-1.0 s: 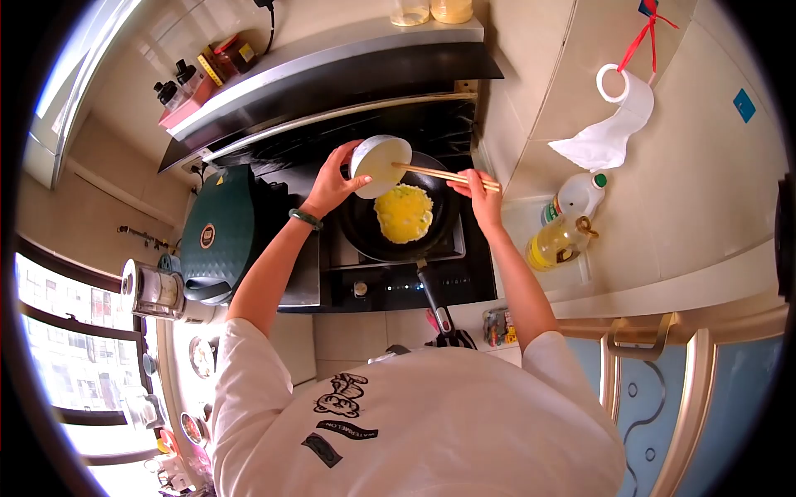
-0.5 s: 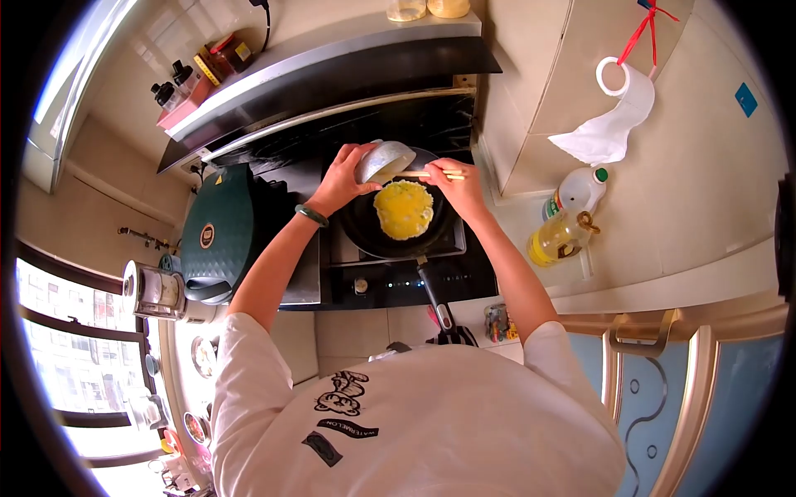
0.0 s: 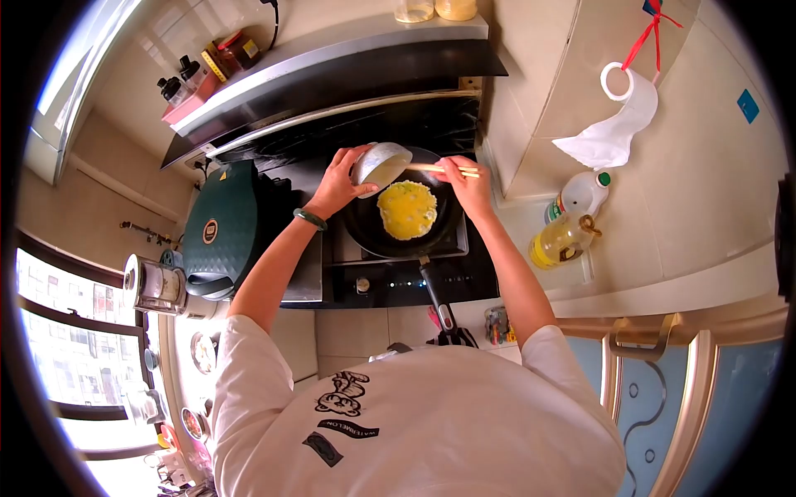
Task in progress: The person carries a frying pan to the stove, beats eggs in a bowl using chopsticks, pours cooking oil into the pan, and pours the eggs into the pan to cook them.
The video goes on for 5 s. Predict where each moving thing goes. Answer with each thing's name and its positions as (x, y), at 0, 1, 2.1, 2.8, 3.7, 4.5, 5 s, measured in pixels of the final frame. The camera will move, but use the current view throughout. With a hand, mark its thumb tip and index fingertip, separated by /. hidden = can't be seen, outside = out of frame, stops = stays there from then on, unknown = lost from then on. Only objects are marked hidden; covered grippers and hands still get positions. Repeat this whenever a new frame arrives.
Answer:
white bowl: (382, 165) (381, 169) (340, 227) (338, 240) (307, 289) (234, 396) (201, 385)
pair of wooden chopsticks: (435, 169) (408, 197) (420, 186) (421, 195) (329, 312) (252, 389) (215, 385)
left hand: (379, 190)/(370, 147) (381, 193)/(369, 155) (309, 238)/(321, 234) (305, 254)/(319, 246) (273, 328)/(281, 314) (224, 421)/(228, 411) (192, 402)/(196, 393)
right hand: (440, 164)/(436, 166) (415, 185)/(414, 191) (412, 183)/(416, 183) (413, 186)/(416, 186) (303, 345)/(294, 340) (244, 413)/(221, 402) (207, 387)/(210, 384)

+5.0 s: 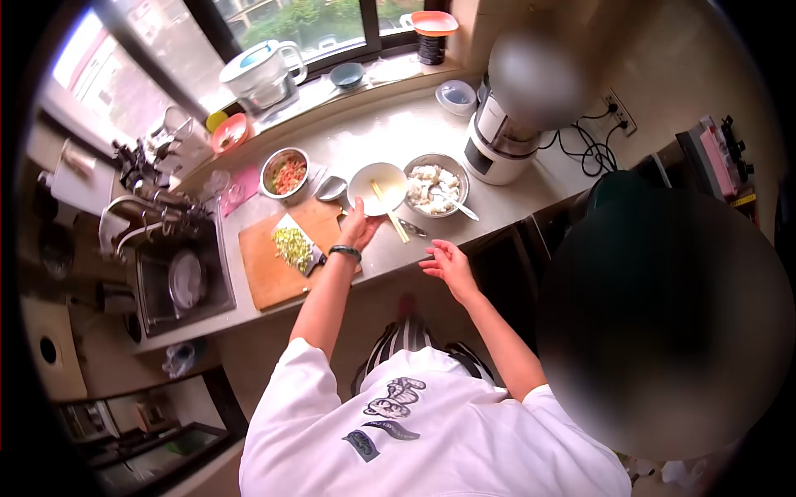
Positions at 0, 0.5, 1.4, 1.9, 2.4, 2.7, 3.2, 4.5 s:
white bowl: (377, 189) (375, 148) (383, 144) (385, 154) stops
pair of wooden chopsticks: (389, 211) (375, 177) (368, 161) (390, 167) stops
left hand: (357, 196)/(371, 193) (356, 160)/(365, 161) (354, 148)/(362, 155) (347, 187)/(347, 182) (501, 303)/(499, 289) (510, 321)/(510, 306) (524, 323)/(523, 307) (557, 329)/(554, 311)
right hand: (438, 250)/(434, 244) (503, 289)/(496, 288) (585, 374)/(583, 377) (598, 423)/(594, 428) (609, 431)/(609, 434) (614, 435)/(614, 438) (610, 441)/(611, 442) (606, 448)/(606, 452)

